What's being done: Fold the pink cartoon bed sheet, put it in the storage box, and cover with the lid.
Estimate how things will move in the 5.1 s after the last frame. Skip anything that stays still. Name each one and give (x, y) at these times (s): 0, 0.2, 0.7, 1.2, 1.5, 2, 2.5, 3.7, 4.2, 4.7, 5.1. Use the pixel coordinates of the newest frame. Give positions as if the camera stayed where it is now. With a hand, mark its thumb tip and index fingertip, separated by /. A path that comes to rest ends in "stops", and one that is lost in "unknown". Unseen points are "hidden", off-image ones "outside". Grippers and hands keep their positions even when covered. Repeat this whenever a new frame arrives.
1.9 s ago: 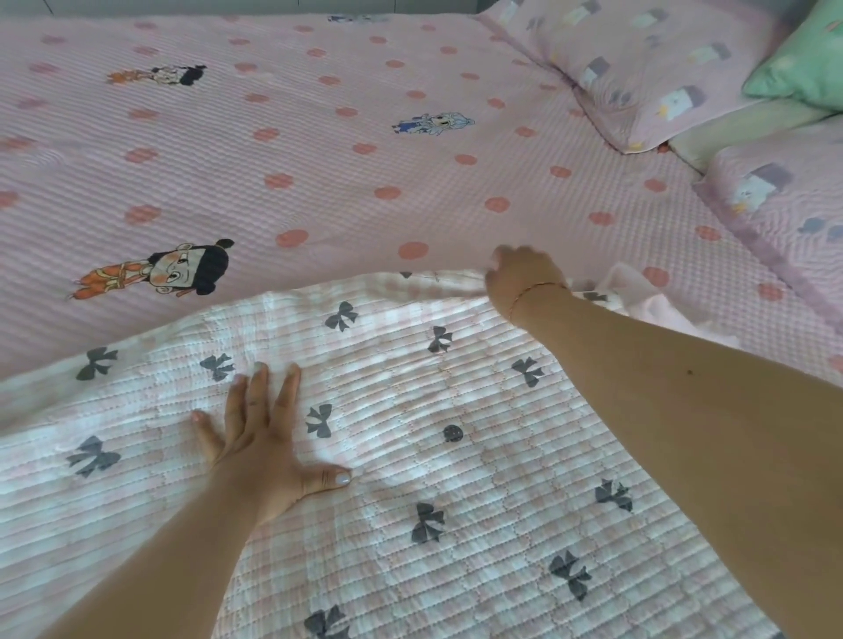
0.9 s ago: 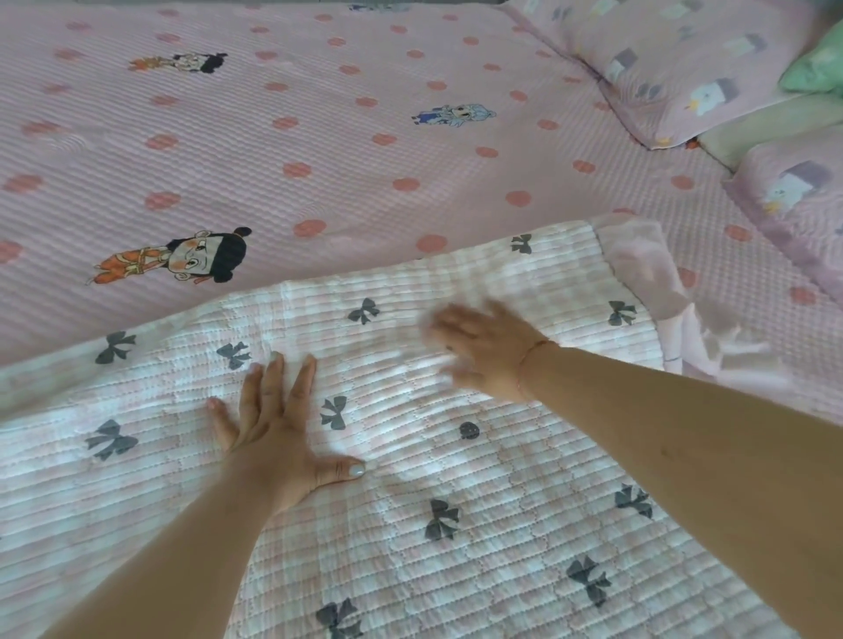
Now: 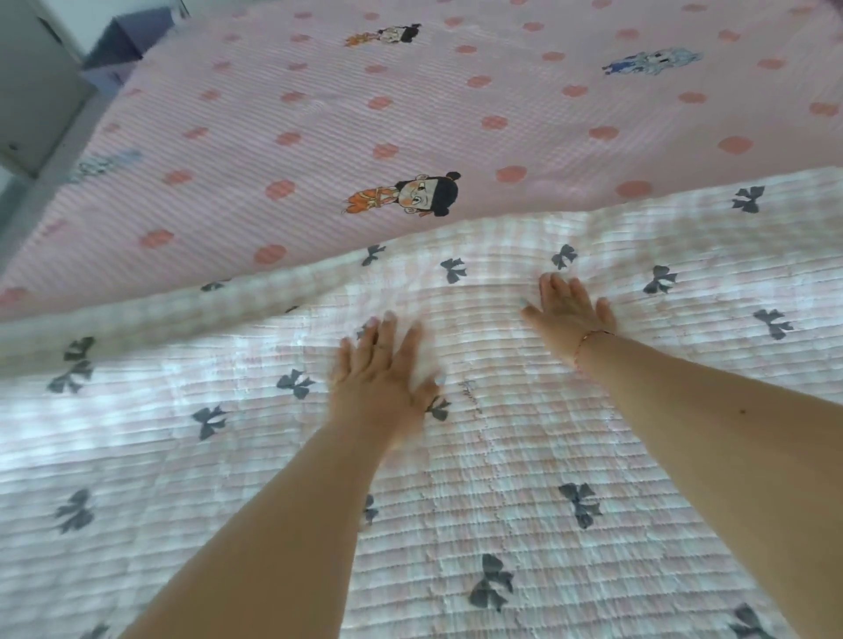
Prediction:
bow-patterned checked sheet with pink ruffle: (487, 474) (447, 486) (412, 484) (380, 467) (401, 472) (392, 560) outside hidden hidden hidden hidden
left hand: (429, 372)/(410, 322) (396, 340)/(401, 324) (262, 348)/(221, 310) (188, 229)/(154, 176) (258, 390)/(223, 344) (256, 504)/(232, 447) outside unknown
right hand: (523, 300)/(548, 272) (457, 343)/(459, 311) (446, 333)/(460, 322) (441, 331)/(456, 317) (450, 333)/(462, 317) (396, 432)/(435, 388) outside unknown

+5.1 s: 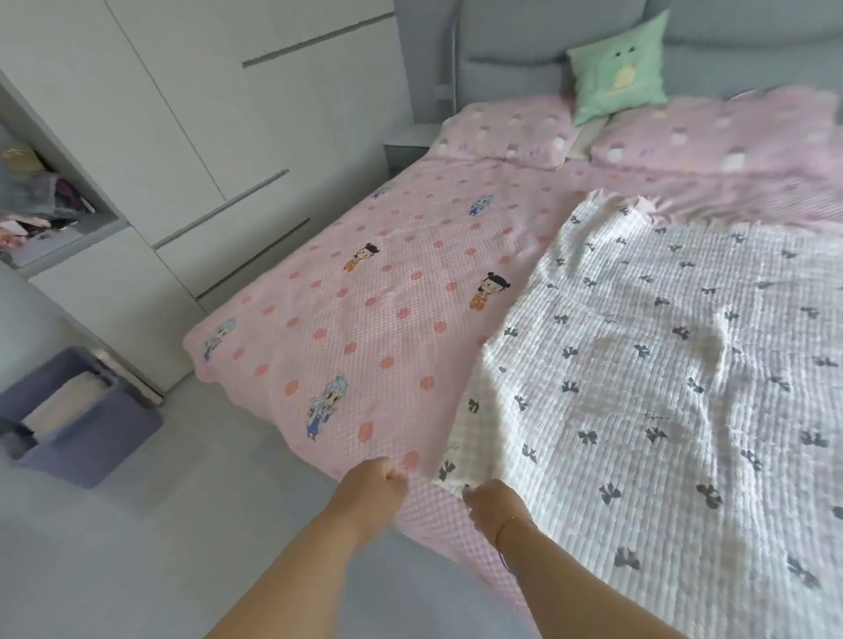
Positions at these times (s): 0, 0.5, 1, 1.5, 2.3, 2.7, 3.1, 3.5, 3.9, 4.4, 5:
bow-patterned checked sheet with pink ruffle: (685, 375) (634, 356) (608, 361) (606, 369) (690, 356) (786, 396) outside outside outside (796, 306) (594, 319)
left hand: (401, 477)/(398, 492) (402, 393)/(406, 400) (428, 386)/(429, 393) (448, 431)/(478, 423) (669, 548)/(674, 554) (828, 630)/outside outside outside outside outside (451, 320)/(472, 361)
right hand: (465, 491)/(469, 502) (448, 465)/(445, 469) (424, 443)/(434, 439) (468, 458)/(487, 457) outside outside outside outside outside outside (439, 370)/(439, 381)

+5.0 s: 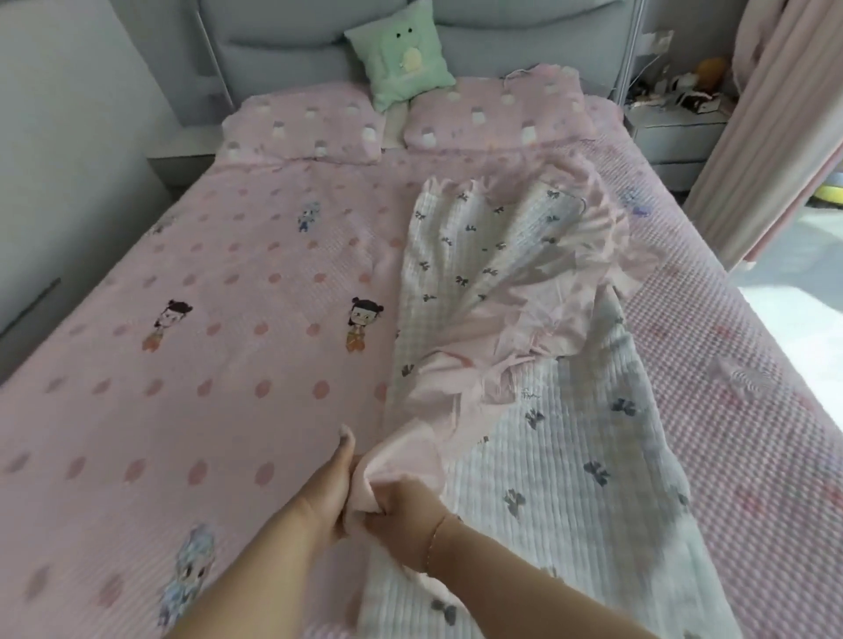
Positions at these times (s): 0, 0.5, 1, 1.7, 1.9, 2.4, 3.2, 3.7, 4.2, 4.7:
bow-patterned checked sheet with pink ruffle: (527, 356) (508, 395) (508, 390) (519, 372) (511, 374) (422, 378) (426, 356) (410, 349) (371, 365) (372, 345)
left hand: (345, 419)/(394, 459) (412, 531)/(395, 533) (406, 531)/(380, 536) (443, 449)/(389, 419) (439, 433)/(400, 438) (298, 417)/(287, 411) (360, 356)/(308, 320) (333, 350)/(324, 340) (257, 362)/(256, 342) (378, 355)/(374, 339)
right hand: (362, 512)/(367, 524) (434, 535)/(435, 550) (649, 521)/(667, 516) (622, 425)/(641, 452) (622, 419)/(633, 445) (463, 482)/(473, 510) (468, 387)/(490, 410) (434, 384)/(442, 397) (318, 441)/(339, 451) (452, 365)/(460, 389)

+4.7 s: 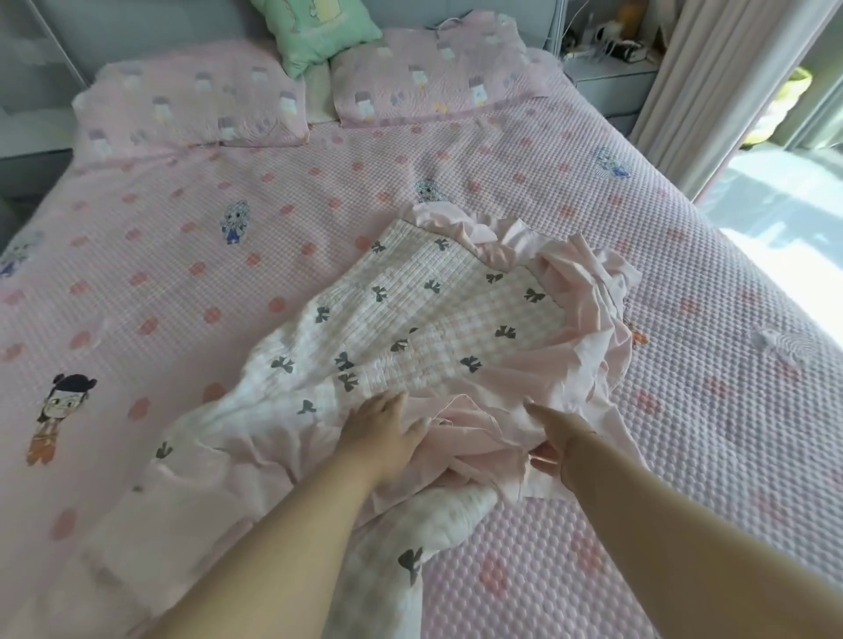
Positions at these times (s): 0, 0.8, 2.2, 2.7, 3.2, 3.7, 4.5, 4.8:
bow-patterned checked sheet with pink ruffle: (402, 395) (394, 387) (422, 347) (402, 351) (396, 394) (381, 466) (363, 531) (370, 483)
left hand: (424, 415)/(402, 386) (416, 405)/(385, 361) (316, 320)/(318, 313) (283, 403)/(230, 355) (280, 422)/(263, 419) (263, 465)/(238, 442) (238, 423)/(223, 413) (158, 286)/(169, 303)
right hand: (517, 403)/(527, 428) (474, 377)/(447, 423) (418, 302)/(429, 286) (370, 387)/(380, 369) (313, 437)/(315, 425) (435, 522)/(428, 494) (476, 516)/(484, 516) (565, 311)/(565, 325)

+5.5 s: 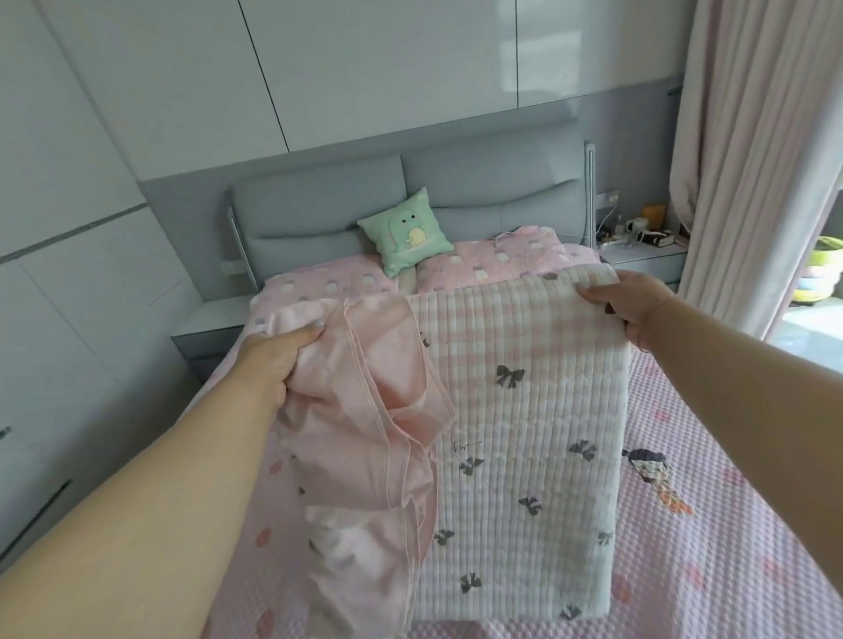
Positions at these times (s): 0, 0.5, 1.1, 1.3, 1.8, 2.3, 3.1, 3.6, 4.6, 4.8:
bow-patterned checked sheet with pink ruffle: (461, 441) (483, 323) (518, 516) (518, 566) outside outside outside outside outside outside
left hand: (330, 316)/(305, 324) (369, 245)/(366, 239) (412, 518)/(410, 533) (430, 611)/(415, 618) outside outside outside outside outside outside
right hand: (568, 287)/(577, 282) (603, 196)/(609, 194) (662, 501)/(657, 507) (669, 560)/(681, 590) outside outside outside outside outside outside

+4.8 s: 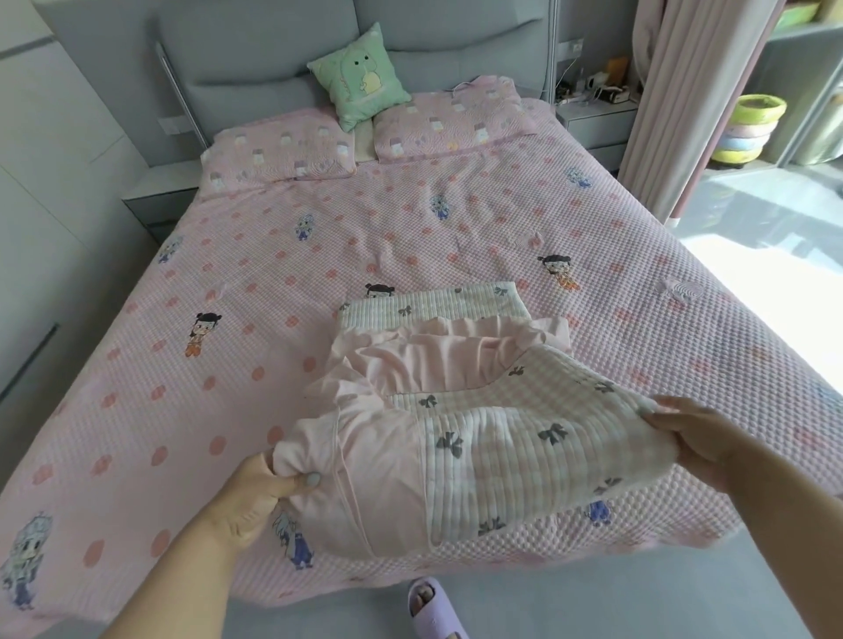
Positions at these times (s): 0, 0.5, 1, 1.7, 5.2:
bow-patterned checked sheet with pink ruffle: (461, 435) (427, 354) (422, 336) (430, 328) hidden
left hand: (322, 494)/(324, 458) (305, 328)/(299, 315) (331, 280)/(326, 277) (404, 297)/(391, 282) unknown
right hand: (636, 417)/(634, 405) (557, 285)/(568, 255) (519, 272)/(528, 280) (457, 290)/(466, 275) unknown

